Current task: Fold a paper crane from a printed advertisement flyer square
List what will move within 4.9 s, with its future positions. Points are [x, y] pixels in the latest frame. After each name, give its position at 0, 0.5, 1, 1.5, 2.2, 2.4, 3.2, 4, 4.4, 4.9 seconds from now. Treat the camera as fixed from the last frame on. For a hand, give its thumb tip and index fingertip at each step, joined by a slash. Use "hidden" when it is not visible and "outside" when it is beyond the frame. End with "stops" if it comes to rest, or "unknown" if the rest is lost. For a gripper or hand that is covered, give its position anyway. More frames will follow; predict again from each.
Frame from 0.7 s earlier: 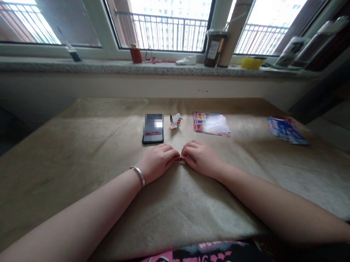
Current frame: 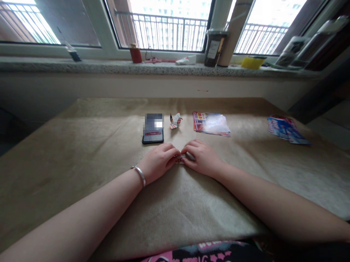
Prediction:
right hand: [183, 159]/[183, 156] [183, 159]/[183, 156] [184, 160]/[184, 158] [183, 159]/[187, 162] [184, 158]/[187, 158] [184, 158]/[187, 159] [184, 157]/[187, 161] [184, 155]/[188, 158] [184, 156]/[188, 156] [185, 162]/[185, 162]

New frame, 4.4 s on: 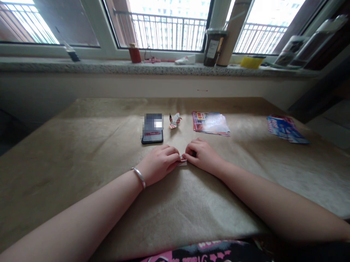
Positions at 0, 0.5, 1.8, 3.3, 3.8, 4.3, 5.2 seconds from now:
folded flyer paper crane: [182, 161] [181, 162] [181, 162] [181, 158] [180, 159] [180, 155] [176, 154]
left hand: [180, 161]/[179, 163] [178, 161]/[180, 162] [177, 163]/[179, 164] [180, 159]/[177, 158] [178, 158]/[173, 159] [174, 153]/[173, 157] [176, 158]/[175, 157]
right hand: [184, 156]/[188, 156] [185, 162]/[185, 162] [184, 165]/[186, 162] [184, 157]/[187, 159] [184, 158]/[187, 159] [187, 155]/[189, 157] [187, 155]/[188, 158]

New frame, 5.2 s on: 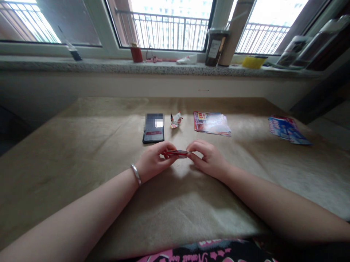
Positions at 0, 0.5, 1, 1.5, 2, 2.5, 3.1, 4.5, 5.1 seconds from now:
left hand: [177, 157]/[175, 156] [182, 161]/[179, 160] [179, 158]/[181, 162] [180, 160]/[181, 164] [177, 157]/[178, 162] [175, 152]/[172, 158] [176, 155]/[175, 159] [179, 156]/[176, 158] [182, 158]/[181, 158]
right hand: [188, 155]/[189, 158] [184, 159]/[185, 162] [184, 159]/[187, 161] [184, 160]/[186, 163] [181, 162]/[183, 163] [184, 157]/[183, 160] [185, 155]/[185, 158] [182, 158]/[179, 157] [183, 156]/[183, 154]

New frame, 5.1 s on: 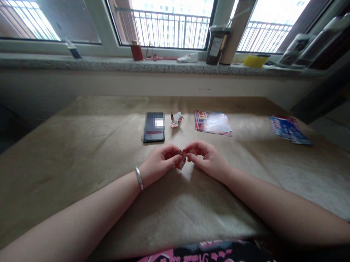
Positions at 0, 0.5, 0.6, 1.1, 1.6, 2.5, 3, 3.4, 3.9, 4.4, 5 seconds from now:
folded flyer paper crane: [181, 159] [180, 166] [180, 166] [180, 162] [178, 160] [178, 157] [178, 156] [176, 154] [175, 153] [173, 152] [177, 154]
left hand: [185, 159]/[183, 158] [187, 163]/[183, 165] [186, 163]/[183, 165] [188, 163]/[182, 165] [187, 163]/[181, 166] [187, 159]/[182, 161] [186, 155]/[181, 159] stops
right hand: [186, 156]/[185, 154] [186, 161]/[186, 158] [187, 161]/[187, 158] [186, 158]/[188, 156] [190, 163]/[186, 162] [188, 158]/[185, 159] [187, 157]/[187, 160] [186, 158]/[187, 161] stops

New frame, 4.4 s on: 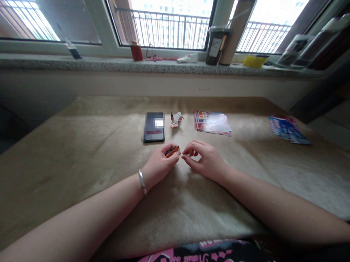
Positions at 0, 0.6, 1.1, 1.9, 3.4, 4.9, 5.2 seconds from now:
folded flyer paper crane: [173, 151] [177, 153] [181, 153] [185, 154] [182, 153] [183, 147] [183, 146]
left hand: [184, 154]/[179, 155] [185, 156]/[181, 156] [187, 154]/[183, 151] [182, 155]/[181, 153] [177, 151]/[177, 152] [178, 151]/[180, 152] [176, 149]/[175, 151]
right hand: [184, 157]/[185, 157] [183, 157]/[186, 158] [181, 159]/[183, 160] [190, 148]/[189, 152] [186, 154]/[186, 155] [189, 148]/[188, 150] [190, 145]/[192, 148]

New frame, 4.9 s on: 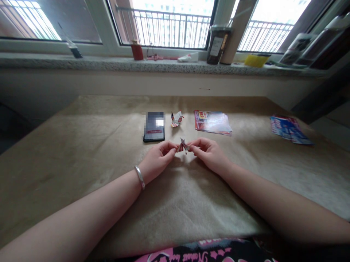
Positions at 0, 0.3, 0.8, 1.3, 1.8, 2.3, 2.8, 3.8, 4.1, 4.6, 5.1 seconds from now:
left hand: [179, 151]/[180, 151] [176, 149]/[175, 151] [173, 148]/[172, 150] [176, 152]/[179, 152] [181, 152]/[181, 150] [182, 153]/[181, 153] [179, 146]/[174, 148] [182, 149]/[177, 153] [181, 149]/[178, 152] [180, 148]/[175, 153] [179, 146]/[174, 150]
right hand: [189, 148]/[188, 149] [191, 145]/[192, 147] [192, 146]/[195, 148] [189, 150]/[188, 149] [187, 152]/[187, 154] [186, 155]/[187, 156] [190, 145]/[196, 148] [184, 151]/[187, 155] [184, 151]/[187, 155] [186, 150]/[191, 155] [189, 147]/[191, 151]

